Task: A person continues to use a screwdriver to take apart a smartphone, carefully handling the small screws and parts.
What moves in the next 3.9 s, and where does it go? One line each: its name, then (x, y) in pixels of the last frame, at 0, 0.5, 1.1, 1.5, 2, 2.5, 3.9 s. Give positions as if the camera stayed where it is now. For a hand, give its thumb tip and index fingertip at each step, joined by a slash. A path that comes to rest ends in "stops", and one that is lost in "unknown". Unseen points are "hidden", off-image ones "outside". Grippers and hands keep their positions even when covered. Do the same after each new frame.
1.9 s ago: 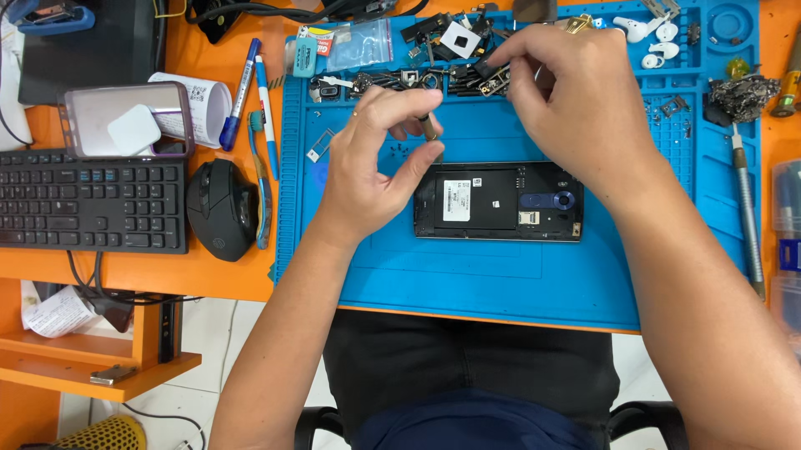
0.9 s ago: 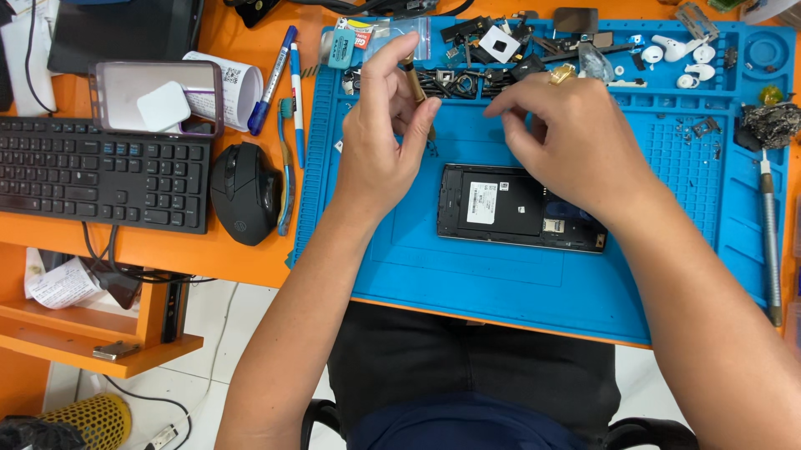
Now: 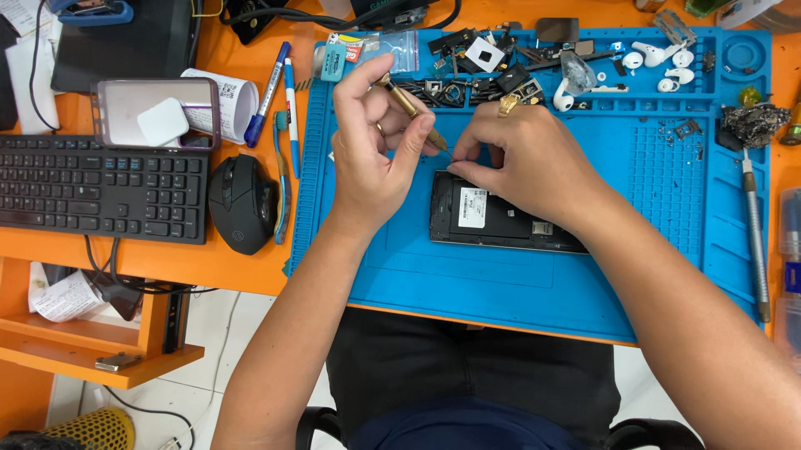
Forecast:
gold precision screwdriver: (412, 111) (418, 116) (421, 128) (432, 142) (451, 153) stops
left hand: (429, 125)/(390, 70) (431, 130)/(398, 75) (441, 144)/(415, 95) (451, 157)/(437, 116) (461, 164)/(459, 138) (456, 158)/(463, 136) (464, 169)/(465, 141)
right hand: (451, 175)/(456, 170) (454, 176)/(459, 173) (471, 192)/(449, 163) (475, 183)/(459, 177) (472, 181)/(458, 176) (470, 184)/(465, 172) (471, 184)/(470, 183)

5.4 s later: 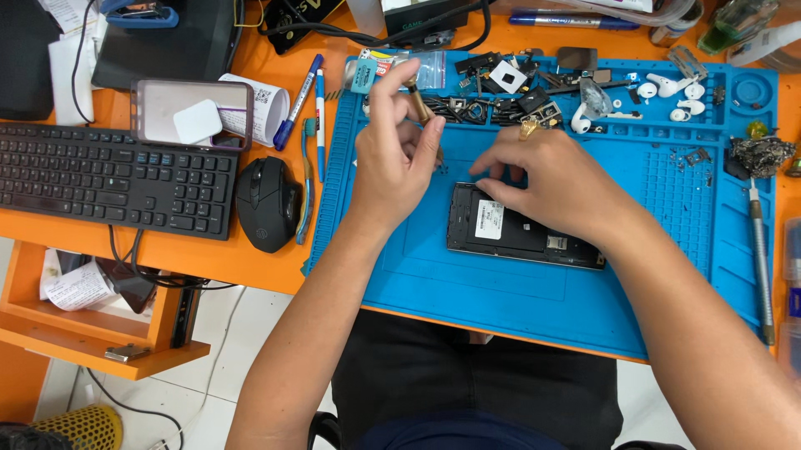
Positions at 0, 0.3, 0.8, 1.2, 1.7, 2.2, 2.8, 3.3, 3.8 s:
gold precision screwdriver: (422, 110) (426, 121) (434, 126) (442, 135) (443, 158) (447, 163) (459, 167) (455, 172) (455, 172)
left hand: (440, 124)/(416, 72) (451, 131)/(410, 80) (457, 144)/(424, 87) (465, 160)/(437, 108) (465, 167)/(451, 133) (469, 172)/(463, 142) (475, 170)/(474, 156) (460, 170)/(475, 153) (452, 161)/(475, 149)
right hand: (482, 192)/(469, 179) (463, 199)/(464, 183) (469, 194)/(473, 188) (469, 179)/(482, 182) (484, 199)/(470, 189) stops

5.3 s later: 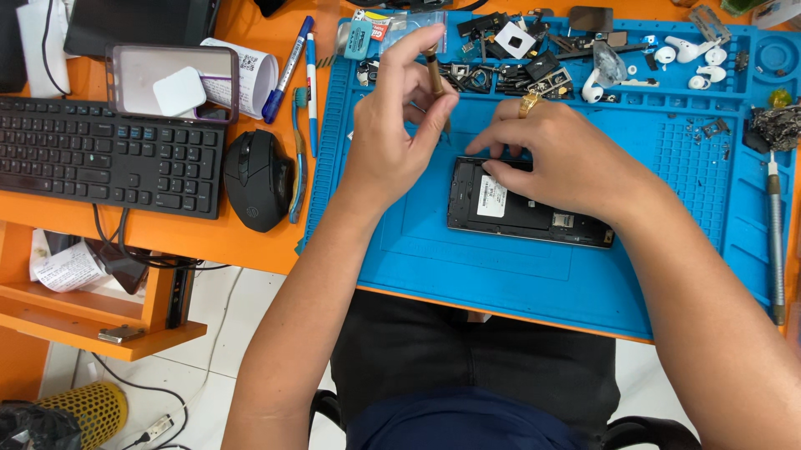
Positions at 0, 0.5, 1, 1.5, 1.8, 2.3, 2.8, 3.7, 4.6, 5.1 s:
gold precision screwdriver: (437, 85) (427, 83) (434, 89) (448, 102) (452, 108) (448, 145) (453, 149) (458, 171) (458, 172) (464, 176)
left hand: (457, 102)/(435, 41) (452, 97)/(410, 36) (457, 104)/(413, 42) (464, 117)/(437, 58) (469, 123)/(443, 66) (471, 151)/(466, 121) (485, 155)/(482, 143) (462, 183)/(485, 165) (459, 160)/(490, 158) (468, 170)/(496, 159)
right hand: (489, 171)/(470, 161) (475, 166)/(469, 144) (472, 161)/(481, 155) (475, 159)/(484, 162) (475, 162)/(482, 155) (485, 176)/(476, 161) (482, 176)/(480, 165) (482, 176)/(488, 171) stops

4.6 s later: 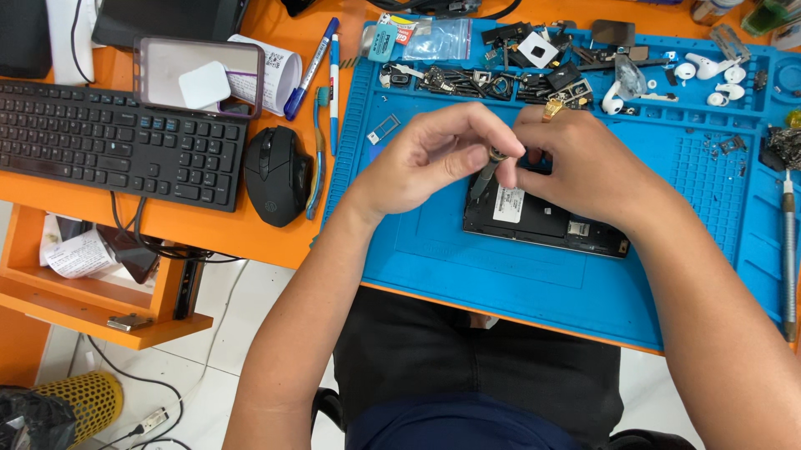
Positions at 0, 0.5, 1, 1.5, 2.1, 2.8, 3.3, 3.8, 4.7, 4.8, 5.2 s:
gold precision screwdriver: (486, 174) (490, 178) (436, 86) (434, 84) (460, 90) (461, 92) (461, 93) (463, 95) (469, 142) (469, 147) (478, 168)
left hand: (487, 162)/(517, 161) (495, 172)/(523, 163) (444, 78)/(425, 34) (441, 74)/(419, 38) (458, 91)/(439, 48) (459, 91)/(439, 50) (460, 93)/(441, 51) (462, 94)/(442, 53) (492, 148)/(484, 126) (495, 153)/(487, 133) (504, 168)/(502, 161)
right hand: (502, 183)/(497, 178) (503, 180)/(503, 176) (502, 180)/(487, 161) (499, 178)/(488, 158) (491, 169)/(490, 152) (492, 160)/(502, 160) (492, 162)/(500, 160) (493, 162)/(501, 160) (496, 161)/(506, 161) stops

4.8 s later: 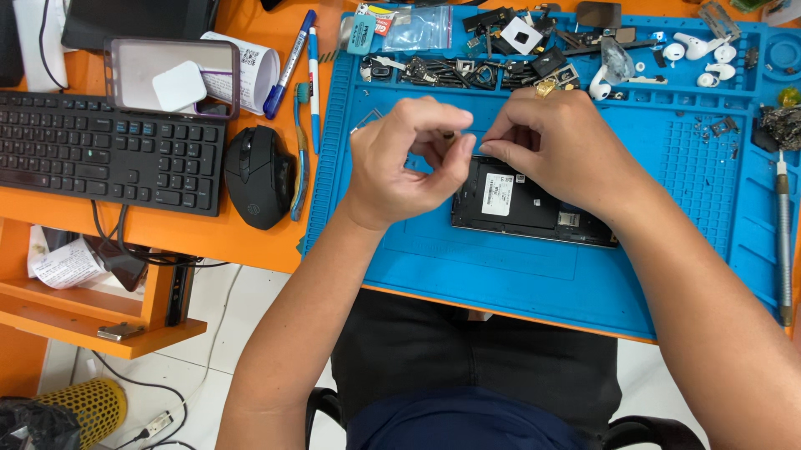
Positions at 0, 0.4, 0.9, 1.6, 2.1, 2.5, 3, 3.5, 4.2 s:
gold precision screwdriver: (448, 141) (458, 163) (464, 178) (465, 203) (447, 205) (448, 209) (447, 205) (452, 214) (442, 90)
left hand: (475, 147)/(465, 126) (485, 161)/(482, 155) (494, 170)/(491, 173) (469, 204)/(485, 192) (454, 209)/(463, 194) (452, 228)/(462, 191) (449, 222)/(458, 197) (460, 224)/(468, 203) (441, 102)/(398, 38)
right hand: (481, 156)/(491, 154) (482, 153)/(492, 153) (485, 152)/(492, 155) (481, 160)/(486, 152) (482, 151)/(485, 150) (485, 150)/(483, 147) (486, 149)/(490, 143) (488, 133)/(492, 131) (488, 143)/(493, 136)

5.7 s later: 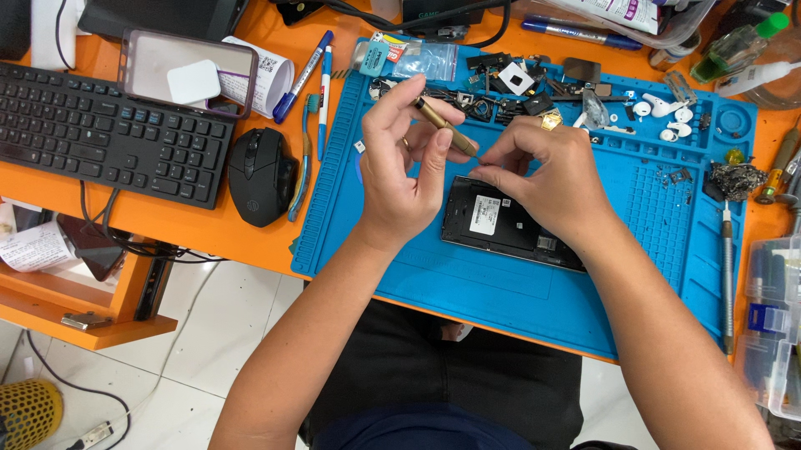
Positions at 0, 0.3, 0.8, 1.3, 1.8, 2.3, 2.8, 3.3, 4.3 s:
gold precision screwdriver: (446, 127) (445, 126) (449, 127) (454, 132) (451, 143) (429, 207) (440, 219) (440, 214) (448, 207)
left hand: (448, 140)/(422, 91) (448, 141)/(421, 90) (453, 142)/(423, 89) (454, 148)/(433, 96) (457, 159)/(433, 98) (438, 225)/(420, 193) (446, 233)/(443, 207) (447, 222)/(441, 212) (455, 232)/(453, 182)
right hand: (469, 180)/(489, 174) (469, 181)/(489, 177) (468, 182)/(486, 178) (467, 182)/(487, 182) (471, 182)/(487, 179) (490, 156)/(499, 155) (480, 161)/(490, 159) (505, 136)/(509, 146) (491, 146)/(504, 145)

